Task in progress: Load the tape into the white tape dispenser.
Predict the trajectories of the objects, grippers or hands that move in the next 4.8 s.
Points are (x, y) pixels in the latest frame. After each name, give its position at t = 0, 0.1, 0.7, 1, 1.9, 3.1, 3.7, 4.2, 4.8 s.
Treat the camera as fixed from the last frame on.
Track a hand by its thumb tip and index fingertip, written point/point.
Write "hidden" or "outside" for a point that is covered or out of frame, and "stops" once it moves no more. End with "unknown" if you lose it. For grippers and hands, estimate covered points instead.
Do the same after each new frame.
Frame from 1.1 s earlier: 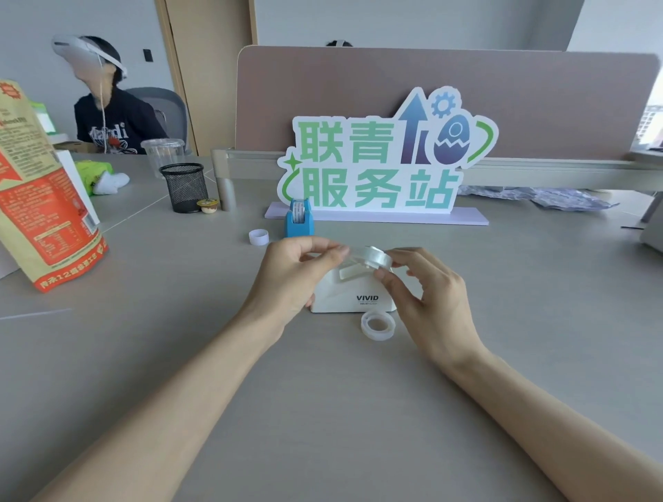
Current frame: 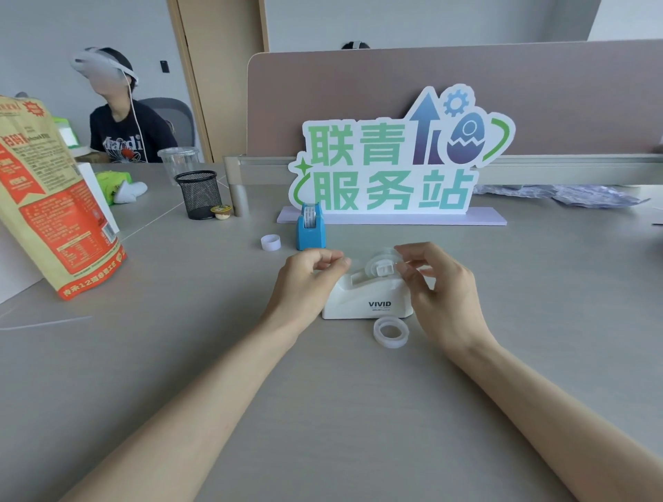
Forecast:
left hand: (346, 256)/(345, 254) (344, 254)/(344, 253) (339, 258)/(342, 261) (337, 259)/(341, 266) (335, 261)/(340, 265) (295, 256)/(296, 262) (311, 282)/(308, 291) (316, 288)/(313, 297) (336, 302)/(315, 299)
right hand: (405, 267)/(394, 254) (405, 267)/(395, 254) (406, 265)/(392, 252) (408, 265)/(389, 253) (414, 272)/(388, 266) (410, 271)/(387, 260) (410, 272)/(386, 259) (409, 273)/(386, 260) (412, 272)/(388, 269)

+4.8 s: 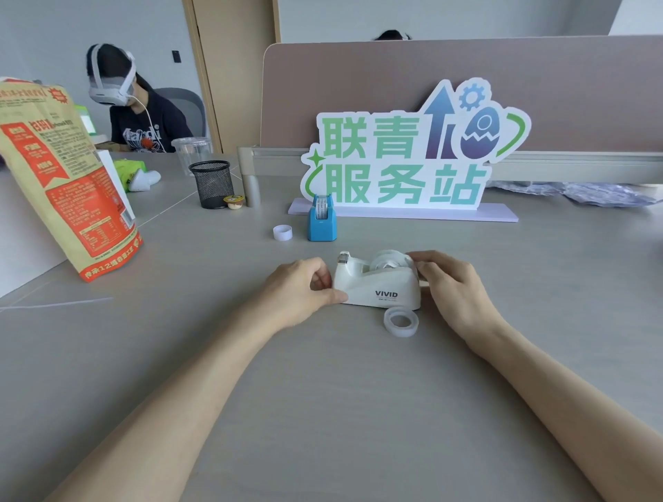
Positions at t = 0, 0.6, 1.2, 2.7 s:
clear tape roll on hub: (390, 263) (375, 258) (377, 215) (375, 209)
white tape dispenser: (377, 284) (374, 277) (376, 227) (375, 222)
small translucent tape ring: (401, 321) (401, 321) (401, 321) (412, 245)
left hand: (347, 291)/(327, 288) (367, 301)/(357, 270) (372, 240)/(365, 236) (362, 260)/(363, 253)
right hand: (423, 264)/(399, 260) (381, 290)/(382, 267) (384, 236)/(392, 245) (408, 244)/(421, 240)

